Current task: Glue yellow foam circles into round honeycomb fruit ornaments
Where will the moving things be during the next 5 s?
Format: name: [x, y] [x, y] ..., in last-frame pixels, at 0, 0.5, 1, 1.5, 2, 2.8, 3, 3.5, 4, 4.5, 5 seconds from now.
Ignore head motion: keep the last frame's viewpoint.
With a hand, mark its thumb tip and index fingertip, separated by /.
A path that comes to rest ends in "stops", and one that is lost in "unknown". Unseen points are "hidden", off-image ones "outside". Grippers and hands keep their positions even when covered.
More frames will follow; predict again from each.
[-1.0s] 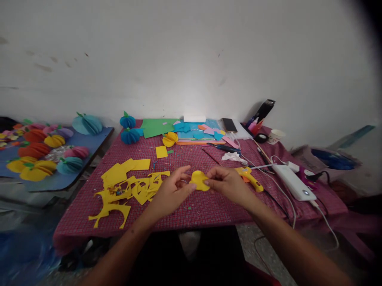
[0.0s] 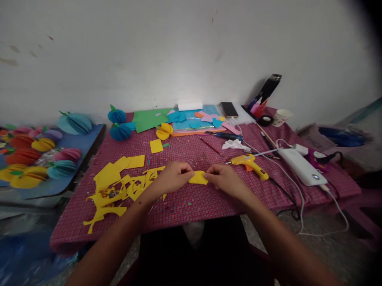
left hand: [192, 173]/[192, 179] [190, 171]/[189, 177] [190, 171]/[189, 177] [189, 171]/[189, 177] [189, 172]/[189, 177] [190, 172]/[189, 176] [188, 173]/[189, 176] [197, 191]/[198, 189] [196, 189]/[198, 188] [192, 189]/[198, 189] [191, 187]/[194, 185]
right hand: [205, 176]/[207, 180] [202, 173]/[205, 178] [202, 174]/[205, 178] [203, 174]/[206, 179] [204, 174]/[205, 178] [203, 174]/[206, 178] [203, 174]/[205, 178] [203, 174]/[205, 175] [207, 189]/[197, 182] [202, 188]/[194, 182] [205, 191]/[195, 182]

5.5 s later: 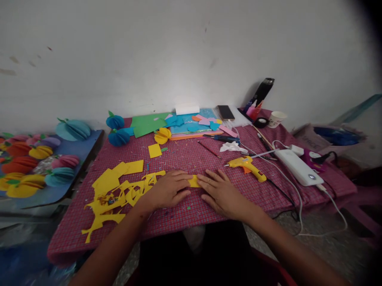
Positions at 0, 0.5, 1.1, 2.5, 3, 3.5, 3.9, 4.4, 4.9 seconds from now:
yellow foam ornament with green stem: [194, 181] [194, 181] [194, 181] [193, 184] [196, 177] [183, 140] [175, 146] [182, 148] [182, 149]
left hand: [189, 192]/[193, 188] [191, 193]/[195, 187] [189, 191]/[194, 190] [178, 176]/[185, 173] [181, 171]/[184, 167] [184, 147]/[185, 143] [177, 148]/[177, 149] [181, 151]/[183, 148] [181, 151]/[180, 150]
right hand: [203, 196]/[195, 181] [203, 194]/[195, 183] [205, 196]/[194, 186] [199, 182]/[199, 183] [202, 176]/[201, 171] [189, 145]/[187, 145] [186, 155]/[182, 151] [188, 151]/[185, 150] [189, 151]/[186, 149]

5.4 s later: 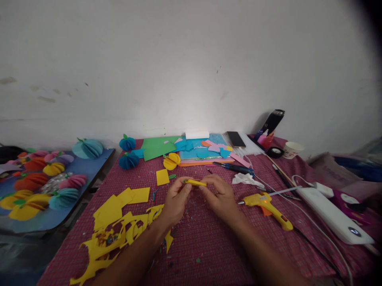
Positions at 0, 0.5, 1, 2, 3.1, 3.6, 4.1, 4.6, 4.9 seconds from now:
right hand: [202, 186]/[200, 186] [201, 186]/[198, 187] [201, 186]/[199, 184] [196, 193]/[194, 178] [195, 193]/[193, 177] [195, 192]/[194, 180] [195, 192]/[198, 186] [195, 192]/[198, 191] [194, 192]/[197, 189]

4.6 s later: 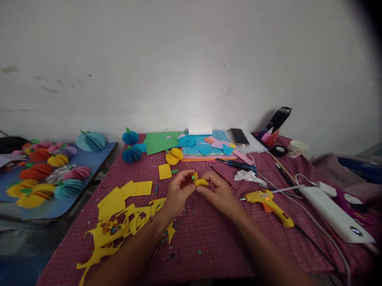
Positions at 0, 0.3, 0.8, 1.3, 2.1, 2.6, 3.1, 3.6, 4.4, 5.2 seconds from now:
left hand: [197, 186]/[194, 173] [197, 185]/[194, 174] [197, 183]/[192, 180] [197, 183]/[194, 184] [194, 185]/[197, 183] [199, 184]/[189, 172] [198, 186]/[195, 177] [194, 184]/[194, 185] [197, 188]/[196, 181] [201, 188]/[199, 185]
right hand: [198, 187]/[201, 185] [198, 186]/[200, 184] [199, 184]/[202, 185] [201, 183]/[201, 182] [203, 182]/[202, 180] [201, 184]/[201, 182] [203, 181]/[200, 184] [201, 189]/[199, 181] [206, 184]/[200, 182] [213, 179]/[207, 174]

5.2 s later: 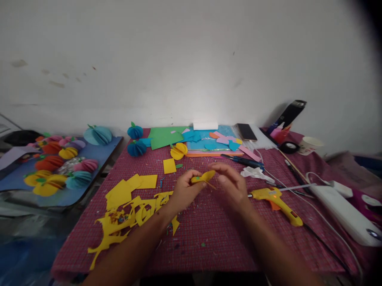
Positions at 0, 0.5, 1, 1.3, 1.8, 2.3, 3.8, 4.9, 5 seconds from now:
yellow foam ornament with green stem: [204, 178] [227, 214] [231, 217] [228, 213] [212, 197] [212, 201] [209, 206] [211, 206] [209, 209]
small green foam leaf: [179, 166] [179, 166] [177, 166] [184, 158] [244, 183] [229, 224] [224, 223] [235, 213] [235, 212]
left hand: [205, 183]/[203, 180] [216, 223]/[216, 205] [216, 229]/[221, 209] [216, 223]/[218, 206] [215, 205]/[210, 191] [218, 209]/[218, 191] [212, 212]/[220, 197] [206, 204]/[213, 209] [204, 205]/[213, 211]
right hand: [219, 175]/[212, 170] [184, 180]/[180, 180] [181, 169]/[179, 169] [188, 167]/[187, 168] [248, 182]/[246, 181] [234, 219]/[235, 225] [228, 219]/[222, 218] [235, 214]/[234, 208] [235, 213]/[234, 209]

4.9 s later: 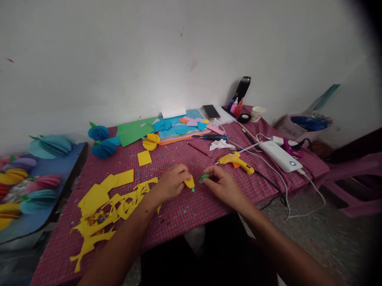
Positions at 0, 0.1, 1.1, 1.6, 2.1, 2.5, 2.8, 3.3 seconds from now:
small green foam leaf: [204, 178] [204, 177] [190, 199] [192, 195] stops
yellow hot glue gun: [236, 161] [236, 161] [236, 161] [236, 161] [233, 160] [242, 156] [233, 163] [226, 174]
left hand: [183, 180]/[189, 182] [181, 181]/[190, 184] [185, 188]/[189, 187] [193, 201]/[186, 201] [192, 203]/[195, 199] stops
right hand: [206, 179]/[204, 175] [205, 179]/[204, 176] [192, 206]/[188, 196] [237, 177]/[234, 173] [243, 168]/[241, 167] [242, 172]/[244, 165] [230, 171]/[234, 177] [221, 184]/[223, 184]

